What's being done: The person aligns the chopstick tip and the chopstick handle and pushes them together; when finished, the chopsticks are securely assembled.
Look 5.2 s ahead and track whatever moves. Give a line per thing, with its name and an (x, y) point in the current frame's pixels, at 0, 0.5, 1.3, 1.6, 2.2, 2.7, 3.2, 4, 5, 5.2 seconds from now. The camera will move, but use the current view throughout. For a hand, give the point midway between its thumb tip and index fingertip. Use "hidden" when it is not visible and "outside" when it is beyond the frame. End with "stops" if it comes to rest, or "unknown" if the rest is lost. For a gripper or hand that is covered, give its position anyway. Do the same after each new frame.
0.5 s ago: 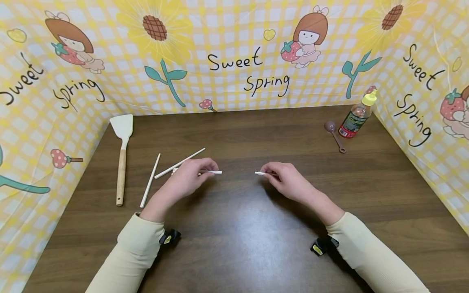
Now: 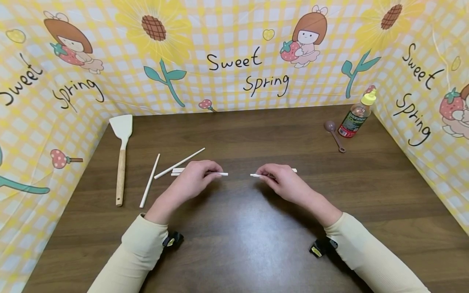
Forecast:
white chopstick handle: (221, 174) (227, 177) (232, 176) (233, 177) (235, 177) (236, 177) (237, 178) stops
left hand: (215, 174) (220, 177) (225, 177) (225, 177) (228, 178) (228, 178) stops
right hand: (251, 177) (247, 179) (244, 179) stops

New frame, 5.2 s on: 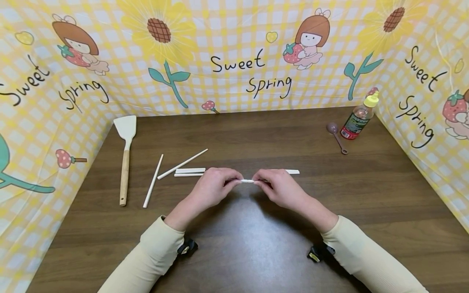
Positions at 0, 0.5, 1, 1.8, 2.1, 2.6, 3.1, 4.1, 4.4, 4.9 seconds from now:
white chopstick handle: (243, 181) (243, 181) (243, 180) (240, 180) (230, 171) (214, 163) (199, 157) (180, 159) (181, 161) hidden
white chopstick tip: (251, 181) (252, 182) (251, 181) (251, 180) (250, 169) (235, 157) (219, 151) (196, 151) stops
left hand: (234, 181) (235, 181) (235, 181) (231, 179) (222, 171) (206, 163) (191, 158) (172, 158) (172, 159) (180, 161)
right hand: (246, 183) (247, 183) (246, 183) (245, 182) (251, 172) (256, 166) stops

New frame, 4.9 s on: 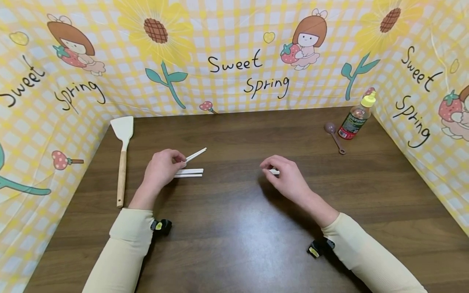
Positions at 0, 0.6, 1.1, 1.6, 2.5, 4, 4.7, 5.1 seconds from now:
white chopstick handle: (188, 175) (188, 175) (200, 175) (200, 177) (204, 181) (220, 170) (227, 175) (232, 180)
white chopstick tip: (275, 173) (275, 173) (270, 173) (270, 173) (270, 174) (260, 174) (256, 179) (253, 182)
left hand: (178, 162) (190, 171) (191, 175) (190, 177) (194, 180) (212, 169) (218, 175) (223, 179)
right hand: (254, 169) (260, 170) (267, 175) (267, 176) (267, 175) (253, 176) (248, 180) (246, 182)

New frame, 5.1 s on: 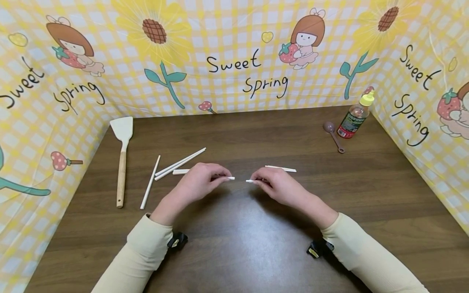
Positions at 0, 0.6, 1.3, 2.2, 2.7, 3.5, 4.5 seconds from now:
white chopstick handle: (229, 178) (234, 181) (238, 183) (240, 184) stops
left hand: (223, 178) (228, 181) (231, 184) stops

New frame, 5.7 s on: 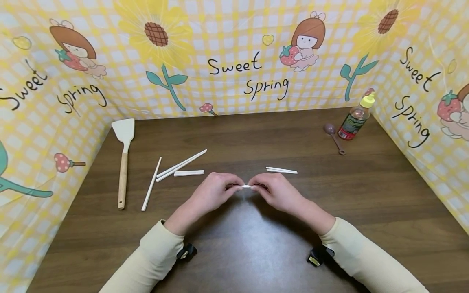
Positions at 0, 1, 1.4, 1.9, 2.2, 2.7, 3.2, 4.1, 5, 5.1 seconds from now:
white chopstick handle: (243, 186) (230, 174) (216, 163) (196, 156) (186, 155) (181, 158) (181, 161) hidden hidden hidden
white chopstick tip: (249, 186) (251, 172) (237, 159) (214, 150) (203, 148) (196, 151) stops
white chopstick handle: (189, 173) (189, 173) (189, 173) (189, 173) (189, 173) (189, 173) (189, 173) (189, 173) (202, 172) (202, 172)
white chopstick tip: (281, 171) (281, 171) (281, 171) (281, 171) (281, 171) (281, 171) (281, 171) (281, 171) (272, 169) (272, 169)
left hand: (235, 187) (221, 174) (206, 164) (186, 158) (177, 156) (172, 158) (172, 161) (186, 165) (190, 174) (190, 174)
right hand: (242, 187) (251, 167) (255, 165) (256, 167) (257, 167) (257, 169) (257, 170) (264, 168) (267, 171) (267, 171)

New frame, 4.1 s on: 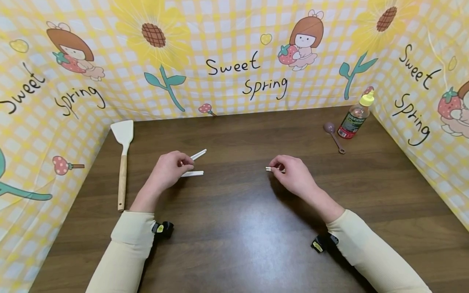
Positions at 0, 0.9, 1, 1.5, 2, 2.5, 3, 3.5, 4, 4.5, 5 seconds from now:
white chopstick handle: (192, 174) (201, 174) (201, 173) (200, 175) (199, 178) (204, 175) (208, 169) (213, 171) (219, 172) (225, 174) (230, 176)
white chopstick tip: (269, 170) (270, 170) (270, 170) (270, 171) (272, 178) (268, 171) (265, 167) (261, 172) (258, 173) (255, 177) (253, 177)
left hand: (186, 166) (190, 175) (190, 175) (189, 176) (189, 178) (195, 175) (201, 170) (206, 171) (211, 172) (217, 174) (222, 176)
right hand: (263, 168) (266, 171) (267, 172) (267, 172) (267, 177) (264, 171) (258, 170) (254, 173) (253, 174) (250, 176) (246, 178)

